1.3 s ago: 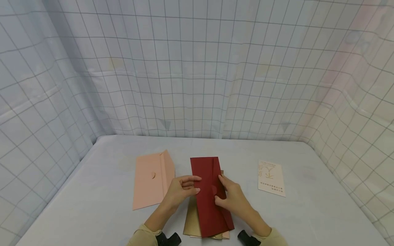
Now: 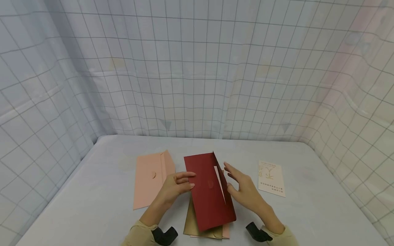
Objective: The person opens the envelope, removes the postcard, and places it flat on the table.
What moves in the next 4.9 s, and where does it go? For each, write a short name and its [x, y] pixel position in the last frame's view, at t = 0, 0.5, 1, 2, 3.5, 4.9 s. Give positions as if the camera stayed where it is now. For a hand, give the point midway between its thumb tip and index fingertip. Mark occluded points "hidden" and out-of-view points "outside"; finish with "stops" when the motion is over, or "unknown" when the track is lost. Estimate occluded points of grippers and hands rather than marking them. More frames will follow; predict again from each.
red envelope: [209, 190] [208, 189] [208, 186] [207, 182] [213, 189] [213, 191]
white postcard with four lines of red Chinese text: [217, 182] [217, 180] [217, 177] [217, 174] [224, 185] [225, 192]

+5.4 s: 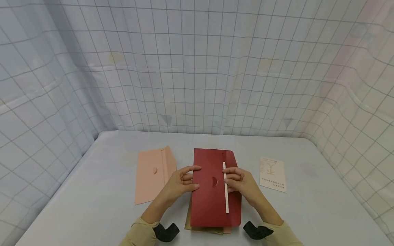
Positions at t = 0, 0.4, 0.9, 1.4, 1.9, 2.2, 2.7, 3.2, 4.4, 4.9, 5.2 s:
red envelope: [214, 187] [213, 185] [212, 184] [210, 184] [210, 183] [210, 183] [209, 182] [207, 181] [205, 181] stops
left hand: [194, 177] [194, 176] [192, 175] [191, 173] [190, 173] [189, 172] [188, 171] [187, 170] [185, 169] stops
right hand: [217, 176] [218, 175] [218, 175] [219, 175] [219, 174] [220, 174] [221, 174] [222, 173] [224, 172] stops

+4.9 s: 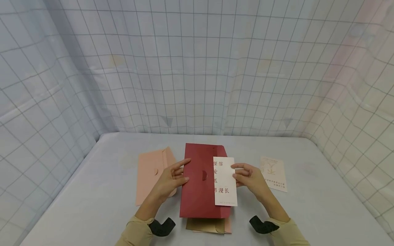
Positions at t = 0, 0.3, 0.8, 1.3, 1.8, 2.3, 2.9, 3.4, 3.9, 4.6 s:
red envelope: [204, 180] [204, 180] [203, 179] [203, 179] [202, 179] [201, 179] [200, 178] [199, 177] stops
white postcard with four lines of red Chinese text: [223, 181] [223, 181] [224, 180] [224, 180] [225, 180] [225, 179] [227, 178] [229, 177] [230, 176] [231, 175]
right hand: [225, 172] [226, 171] [227, 171] [228, 171] [228, 170] [230, 169] [232, 169] [234, 168] stops

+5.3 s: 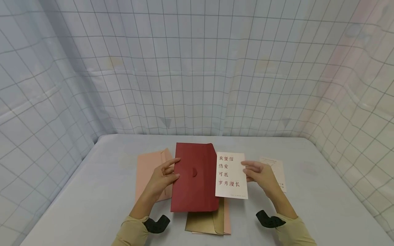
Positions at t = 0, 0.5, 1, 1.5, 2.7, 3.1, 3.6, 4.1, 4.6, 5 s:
red envelope: [195, 177] [195, 176] [194, 175] [193, 174] [188, 171] [184, 170] [181, 168] [178, 168] [174, 167] [171, 166]
white postcard with four lines of red Chinese text: [231, 175] [232, 174] [233, 174] [234, 173] [240, 170] [242, 169] [246, 168] [250, 167] [251, 167] [253, 166]
left hand: [174, 167] [173, 166] [172, 165] [171, 165] [165, 163] [162, 161] [158, 161] [156, 160] [151, 159] [149, 158]
right hand: [236, 166] [237, 166] [238, 165] [239, 165] [246, 162] [249, 162] [252, 161] [255, 160] [257, 160] [259, 160]

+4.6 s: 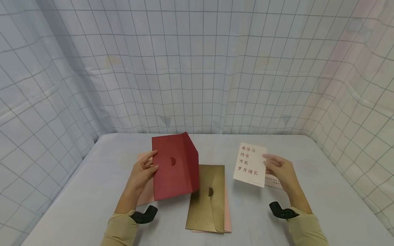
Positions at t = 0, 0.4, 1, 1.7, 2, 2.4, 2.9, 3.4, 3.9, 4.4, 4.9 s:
red envelope: [174, 166] [172, 165] [168, 165] [163, 165] [160, 165] [158, 164] [154, 165] [153, 166] [152, 167] [151, 168] [151, 171]
white postcard with four lines of red Chinese text: [251, 165] [253, 164] [256, 164] [258, 165] [261, 164] [263, 164] [267, 164] [270, 166] [272, 168] [273, 169] [273, 171]
left hand: [151, 158] [149, 157] [145, 156] [140, 157] [137, 157] [133, 157] [130, 158] [130, 159] [128, 161] stops
right hand: [258, 159] [259, 158] [262, 159] [265, 159] [267, 159] [270, 159] [273, 159] [275, 161] [277, 163] [278, 164] [278, 167]

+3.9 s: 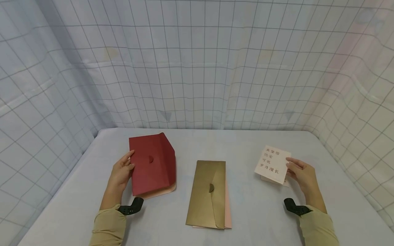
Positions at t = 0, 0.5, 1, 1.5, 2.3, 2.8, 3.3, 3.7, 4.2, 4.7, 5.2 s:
left hand: [128, 157] [127, 158] [127, 159] [130, 160] [129, 161] [129, 162] [130, 163] [130, 163] [130, 161] [134, 159] [143, 160]
right hand: [279, 160] [280, 161] [279, 164] [280, 164] [283, 166] [285, 166] [287, 166] [287, 167] [288, 165] [285, 164] [281, 164]

